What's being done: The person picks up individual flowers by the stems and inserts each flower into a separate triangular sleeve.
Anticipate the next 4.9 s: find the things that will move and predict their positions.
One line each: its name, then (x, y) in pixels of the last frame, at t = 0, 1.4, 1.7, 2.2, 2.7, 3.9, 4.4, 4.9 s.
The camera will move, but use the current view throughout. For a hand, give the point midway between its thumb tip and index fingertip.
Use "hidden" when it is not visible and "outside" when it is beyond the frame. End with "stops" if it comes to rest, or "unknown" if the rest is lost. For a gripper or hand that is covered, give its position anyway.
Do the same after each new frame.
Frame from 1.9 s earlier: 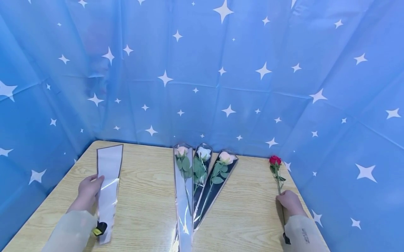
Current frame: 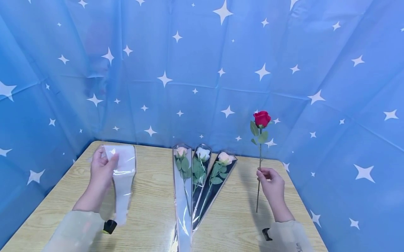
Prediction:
red rose: (261, 148) (234, 143) (233, 143) (233, 143) (232, 143) (245, 123) (277, 109) (288, 99)
white triangular flower sleeve: (123, 178) (156, 168) (156, 179) (165, 176) (166, 176) (174, 181) (176, 181) (178, 182)
left hand: (119, 150) (157, 151) (162, 156) (168, 151) (171, 156) (180, 155) (182, 158) (184, 164)
right hand: (264, 171) (237, 167) (236, 167) (236, 167) (234, 167) (237, 150) (249, 138) (252, 123)

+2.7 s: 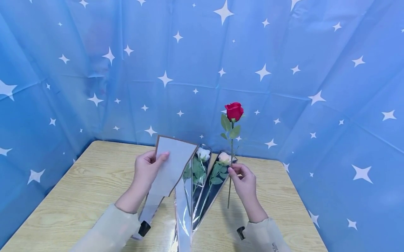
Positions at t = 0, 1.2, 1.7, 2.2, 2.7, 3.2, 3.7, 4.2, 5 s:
red rose: (232, 143) (246, 123) (277, 110) (289, 99) (290, 102) (282, 102) (288, 102) (288, 103) (252, 107)
white triangular flower sleeve: (167, 176) (175, 181) (177, 181) (178, 182) (179, 184) stops
left hand: (171, 156) (180, 155) (182, 159) (184, 164) (187, 163) (189, 165) stops
right hand: (235, 168) (237, 151) (249, 139) (252, 124) (249, 123) (244, 123) (247, 123) (249, 123) (224, 135)

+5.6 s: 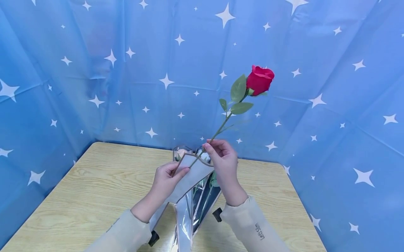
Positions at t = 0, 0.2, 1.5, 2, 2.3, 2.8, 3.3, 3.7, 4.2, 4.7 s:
red rose: (230, 115) (229, 115) (224, 120) (220, 118) (222, 118) (215, 122) (219, 127) (213, 129) (213, 131) (209, 134)
right hand: (211, 144) (210, 143) (210, 147) (207, 149) (210, 145) (205, 150) (211, 146) (207, 149) (211, 145) (207, 149)

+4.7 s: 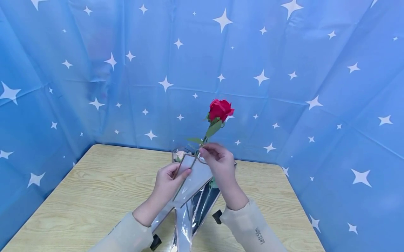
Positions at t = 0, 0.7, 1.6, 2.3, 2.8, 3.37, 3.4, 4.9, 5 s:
red rose: (207, 135) (207, 139) (203, 142) (204, 146) (202, 151) (196, 156) (196, 157) stops
right hand: (205, 149) (209, 145) (205, 149) (213, 144) (210, 144) (204, 149) (204, 150) (215, 144) (213, 144)

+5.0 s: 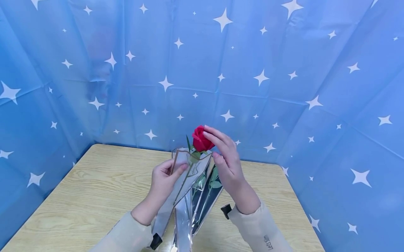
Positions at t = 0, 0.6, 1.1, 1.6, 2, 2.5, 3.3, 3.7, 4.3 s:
red rose: (194, 158) (193, 160) (192, 163) (189, 164) (186, 163) (186, 163) (186, 166) (182, 164) (188, 159)
white triangular flower sleeve: (177, 188) (178, 185) (178, 185) (176, 184) (176, 182) (176, 181) (175, 180) (176, 177) (181, 175)
left hand: (191, 165) (189, 162) (187, 159) (185, 156) (184, 153) (184, 152) (186, 149) (179, 144) (184, 148)
right hand: (213, 144) (210, 145) (208, 144) (204, 146) (203, 147) (201, 144) (194, 145) (210, 142) (209, 151)

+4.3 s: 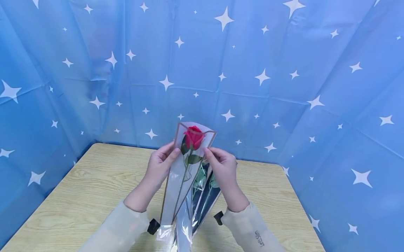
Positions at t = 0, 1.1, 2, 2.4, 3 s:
red rose: (189, 159) (215, 151) (229, 164) (230, 179) (232, 189)
white triangular flower sleeve: (181, 174) (203, 172) (213, 182) (215, 196) (217, 203)
left hand: (184, 147) (188, 209) (189, 210) (196, 219) (197, 221)
right hand: (209, 150) (238, 142) (252, 159) (253, 173) (254, 185)

